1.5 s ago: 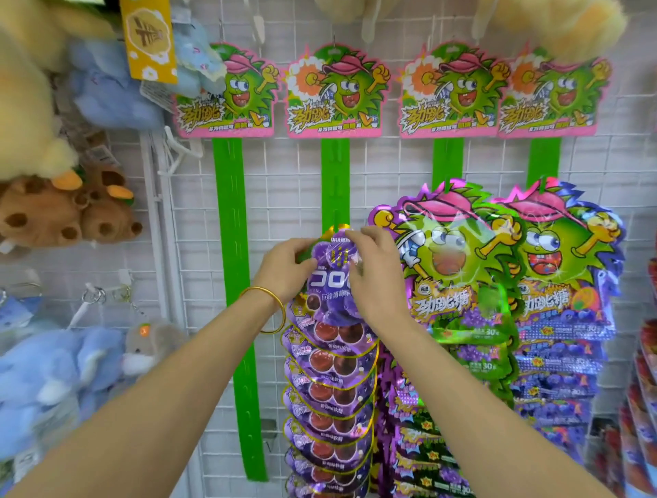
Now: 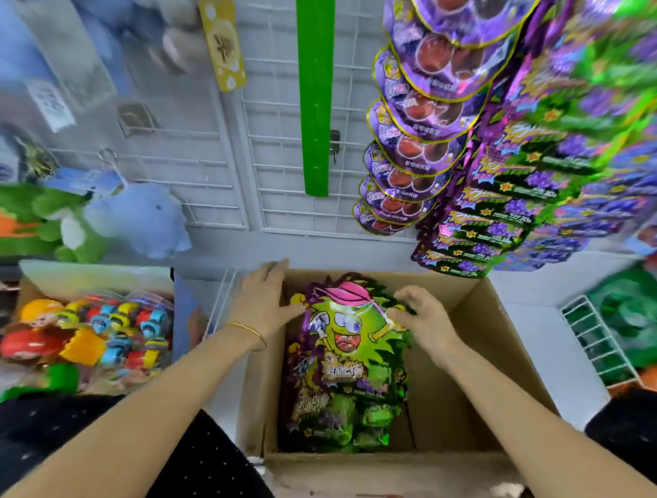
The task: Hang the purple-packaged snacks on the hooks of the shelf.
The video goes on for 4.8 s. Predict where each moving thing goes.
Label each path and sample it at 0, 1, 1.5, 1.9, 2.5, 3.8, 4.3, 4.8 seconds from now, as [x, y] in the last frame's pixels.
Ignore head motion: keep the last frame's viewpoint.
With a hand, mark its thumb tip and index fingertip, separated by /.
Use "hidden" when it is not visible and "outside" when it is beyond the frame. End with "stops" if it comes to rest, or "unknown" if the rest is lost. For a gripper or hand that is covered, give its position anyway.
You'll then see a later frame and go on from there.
green and purple cartoon candy bag: [347, 331] [301, 204] [297, 191] [290, 193] [301, 211] stops
green and purple cartoon candy bag: hidden [322, 344] [322, 344] [322, 344] [322, 344] [337, 308] [304, 178] [292, 173]
left hand: [302, 304]/[283, 257] [313, 150]/[300, 133] [320, 154]/[309, 157] [307, 156]/[301, 165] [289, 173]/[281, 142] [331, 263]/[328, 255] [306, 136]/[294, 117] [308, 123]/[311, 131]
right hand: [389, 316]/[392, 304] [317, 194]/[317, 189] [325, 176]/[331, 187] [320, 172]/[328, 181] [341, 254]/[338, 230] [385, 286]/[386, 278] [319, 165]/[319, 158] [320, 143]/[327, 147]

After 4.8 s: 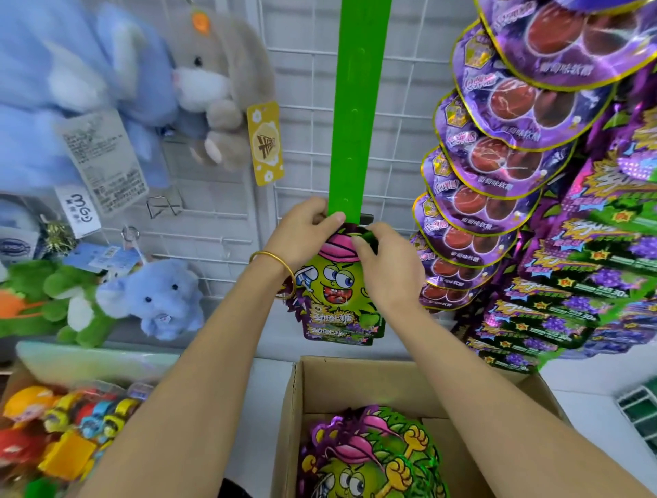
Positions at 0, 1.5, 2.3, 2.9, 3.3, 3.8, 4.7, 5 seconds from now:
green and purple cartoon candy bag: [335, 281] [356, 313] [356, 313] [356, 313] [356, 313] hidden hidden hidden
green and purple cartoon candy bag: [359, 481] outside [389, 387] [349, 249] [344, 251] [341, 265] [364, 305] [364, 305]
green and purple cartoon candy bag: hidden hidden [399, 480] [399, 480] [399, 480] [399, 480] [374, 478] [386, 477]
left hand: [344, 212]/[346, 219] [340, 333]/[346, 316] [360, 321]/[352, 317] [342, 167]/[337, 180] [343, 167]/[326, 189] [309, 231]/[306, 194] [345, 333]/[351, 313] [348, 334]/[351, 315]
right hand: [356, 233]/[361, 234] [384, 466]/[397, 451] [397, 341]/[394, 311] [355, 195]/[368, 210] [357, 196]/[370, 211] [360, 245]/[375, 205] [372, 487]/[426, 443] [401, 480]/[447, 450]

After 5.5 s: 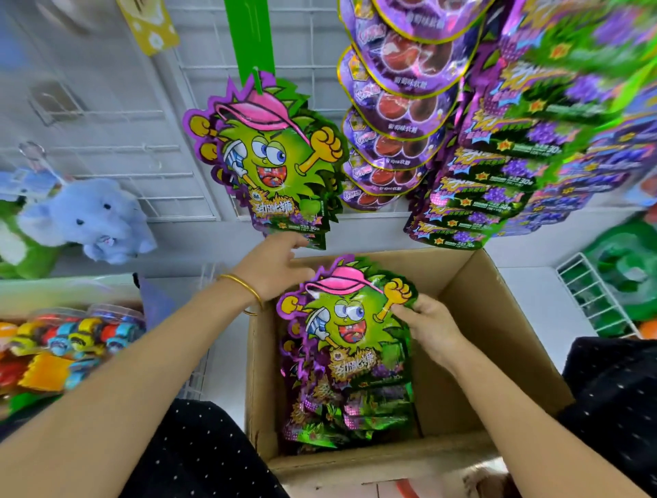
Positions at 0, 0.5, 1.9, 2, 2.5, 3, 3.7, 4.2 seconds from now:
green and purple cartoon candy bag: [347, 320] [321, 277] [257, 106] [259, 101] [266, 141] [262, 126] stops
green and purple cartoon candy bag: hidden [366, 355] [366, 355] [366, 355] [366, 355] [366, 355] [374, 346] [332, 278]
left hand: [313, 270]/[309, 238] [301, 242]/[284, 237] outside outside [242, 20]/outside [298, 236]/[307, 203] [315, 251]/[319, 230] [311, 250]/[306, 248]
right hand: [390, 311]/[387, 304] [344, 232]/[344, 190] outside/[278, 6] outside [259, 44]/[282, 37] [378, 303]/[384, 287] [395, 341]/[401, 332] [391, 252]/[399, 218]

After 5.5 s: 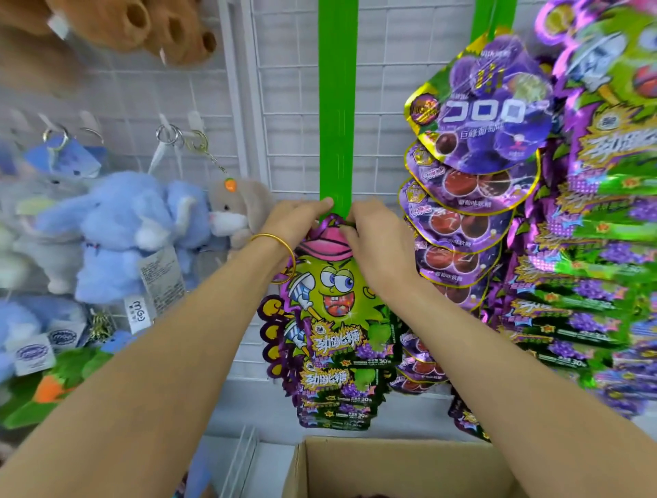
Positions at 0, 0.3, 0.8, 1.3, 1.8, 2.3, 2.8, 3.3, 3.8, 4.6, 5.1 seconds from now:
green and purple cartoon candy bag: [334, 295] [336, 309] [330, 303] [330, 303] [330, 303] [330, 303] [330, 303] [330, 303] [330, 303] hidden hidden
green and purple cartoon candy bag: outside outside outside outside outside outside [353, 371] [346, 265] [344, 264] [345, 275] [341, 275]
left hand: [335, 198]/[332, 216] [330, 210]/[328, 228] [332, 397]/[339, 359] [350, 434]/[355, 408] [360, 435]/[366, 412] [351, 447]/[343, 452] [324, 264]/[318, 247] [338, 171]/[330, 187] [338, 168]/[330, 180] [317, 367]/[323, 333] [298, 308]/[276, 266]
right hand: [344, 220]/[351, 216] [344, 243]/[355, 241] [395, 405]/[395, 390] outside outside outside/[436, 478] [357, 293]/[361, 295] [351, 183]/[359, 179] [357, 185]/[359, 176] [394, 323]/[400, 306] [384, 319]/[405, 299]

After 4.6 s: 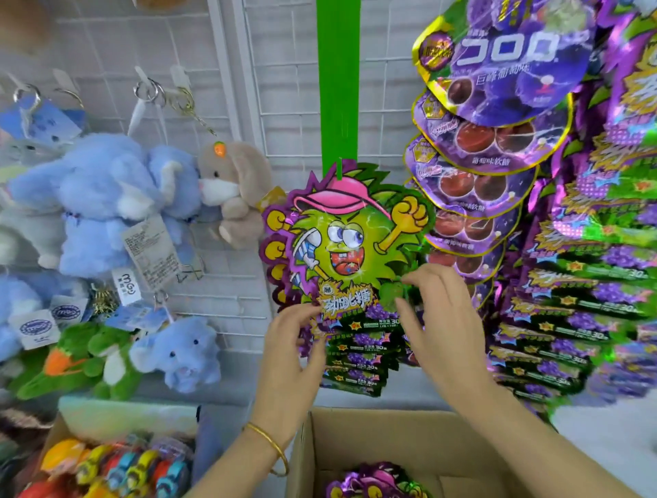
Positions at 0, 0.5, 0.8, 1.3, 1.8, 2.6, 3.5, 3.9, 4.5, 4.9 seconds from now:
green and purple cartoon candy bag: hidden hidden hidden outside outside outside [351, 206] [350, 190] [343, 219] [336, 214]
left hand: [319, 342]/[325, 307] [298, 282]/[274, 238] [294, 283]/[277, 232] [295, 328]/[284, 279] [338, 406]/[334, 372] [390, 460]/[383, 421] [342, 78]/[331, 102] [339, 68]/[331, 97] [310, 140]/[311, 99] [321, 291]/[313, 252]
right hand: [400, 297]/[406, 278] [390, 293]/[412, 271] [383, 296]/[397, 301] [398, 331]/[415, 326] outside [422, 463]/[414, 439] [355, 114]/[364, 115] [344, 86]/[357, 79] [355, 136]/[371, 124] [406, 216]/[405, 178]

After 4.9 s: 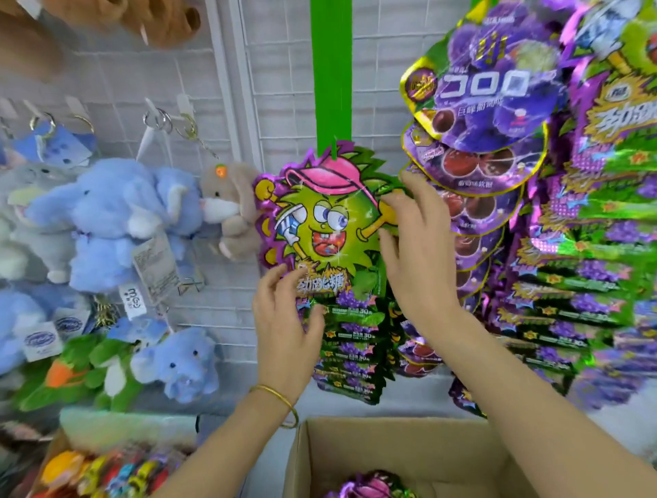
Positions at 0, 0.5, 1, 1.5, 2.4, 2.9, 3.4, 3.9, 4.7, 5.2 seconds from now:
green and purple cartoon candy bag: hidden outside outside outside [350, 277] [333, 168] [335, 184] stops
left hand: [316, 303]/[309, 267] [341, 403]/[340, 368] [334, 436]/[338, 406] [360, 467]/[340, 436] [309, 123]/[294, 108] [335, 47]/[326, 73] [332, 50]/[321, 77] [310, 245]/[315, 203] [335, 436]/[349, 420] [353, 455]/[342, 413]
right hand: [394, 233]/[393, 198] [392, 423]/[389, 402] outside outside [360, 197]/[366, 204] [343, 66]/[355, 65] [342, 92]/[355, 90] [387, 215]/[390, 194] outside [424, 495]/[418, 484]

